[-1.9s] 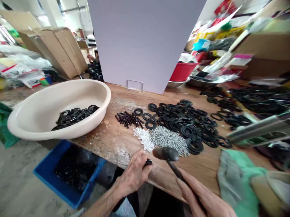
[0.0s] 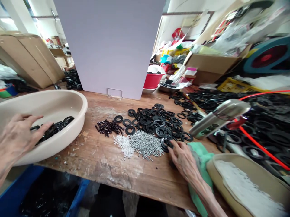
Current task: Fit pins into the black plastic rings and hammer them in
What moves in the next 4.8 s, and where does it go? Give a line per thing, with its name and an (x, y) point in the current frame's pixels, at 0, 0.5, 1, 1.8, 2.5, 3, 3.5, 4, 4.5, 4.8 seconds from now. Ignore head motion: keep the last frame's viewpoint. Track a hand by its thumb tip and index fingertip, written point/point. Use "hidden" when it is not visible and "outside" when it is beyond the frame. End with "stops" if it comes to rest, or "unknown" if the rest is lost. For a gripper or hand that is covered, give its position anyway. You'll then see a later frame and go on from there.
black plastic ring: (167, 144) (156, 155) (139, 172) (134, 175) stops
black pin: hidden hidden hidden hidden hidden hidden hidden hidden (115, 161) (125, 178)
left hand: (48, 120)/(41, 116) (124, 168)/(127, 169) (139, 172)/(139, 169) (126, 158)/(129, 160) (99, 135)/(100, 126) (103, 143)/(105, 138) (108, 129)/(110, 127) (103, 151)/(102, 149) (114, 163)/(115, 165) (127, 170)/(127, 178)
right hand: (170, 148)/(169, 143) (164, 150)/(165, 141) (144, 185)/(138, 169) (141, 173)/(141, 170) (138, 159)/(136, 153) (139, 162)/(135, 156) (137, 158)/(135, 156) unknown

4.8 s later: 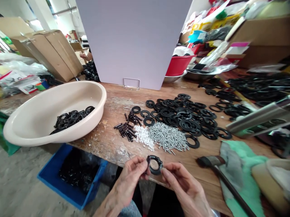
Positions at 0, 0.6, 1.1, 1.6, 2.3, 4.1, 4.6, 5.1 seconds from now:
black pin: (147, 167) (150, 175) (161, 181) (176, 177) (158, 160) (153, 164) stops
left hand: (150, 160)/(149, 168) (151, 177)/(151, 178) (150, 181)/(155, 177) (153, 173)/(157, 161) (154, 161)/(156, 162) (152, 163)/(154, 169) (151, 165)/(154, 169) (149, 162)/(151, 167)
right hand: (163, 169)/(162, 170) (158, 175)/(158, 175) (168, 177)/(167, 184) (186, 176)/(183, 185) (161, 161)/(160, 164) unknown

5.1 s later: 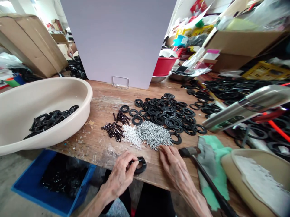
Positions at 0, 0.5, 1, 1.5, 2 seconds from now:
black plastic ring: (139, 165) (139, 165) (140, 164) (139, 166) (136, 171)
black pin: (140, 163) (140, 162) (140, 160) (139, 162) (136, 167)
small silver pin: hidden (161, 155) (155, 161) (145, 163) (141, 172)
left hand: (136, 161)/(138, 165) (138, 162)/(137, 166) (137, 161)/(137, 166) (137, 164)/(138, 168) (134, 168)/(137, 172)
right hand: (161, 151)/(157, 149) (162, 155)/(161, 153) (157, 164)/(157, 164) (146, 167)/(146, 167) (143, 175)/(139, 164)

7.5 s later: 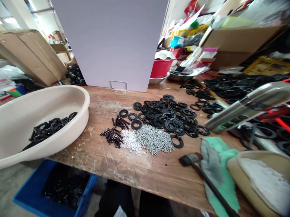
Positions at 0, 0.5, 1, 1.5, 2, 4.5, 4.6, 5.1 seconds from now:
black plastic ring: (136, 125) (136, 125) (136, 125) (136, 125) (136, 125) (137, 169) (138, 171) (139, 170)
black pin: hidden hidden hidden hidden (121, 165) hidden (157, 176) (154, 173)

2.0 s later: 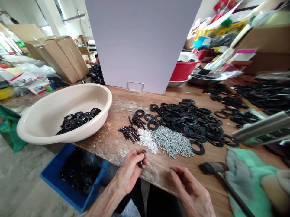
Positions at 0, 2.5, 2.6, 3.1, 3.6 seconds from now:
black plastic ring: (153, 125) (154, 167) (155, 169) stops
black pin: (142, 159) hidden (176, 177) (172, 174) (165, 166)
left hand: (148, 153)/(146, 152) (157, 156)/(156, 159) (157, 162)/(156, 160) (157, 177)/(160, 163) (162, 176)/(161, 165)

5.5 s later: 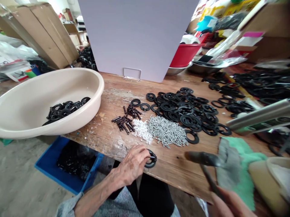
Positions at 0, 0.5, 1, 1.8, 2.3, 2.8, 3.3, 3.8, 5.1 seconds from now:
black plastic ring: (150, 159) (149, 159) (148, 159) (149, 159) (153, 161) (152, 161) (151, 161) (147, 154) (148, 162)
small silver pin: hidden hidden hidden hidden (174, 157) (174, 161) (170, 159) hidden (162, 159)

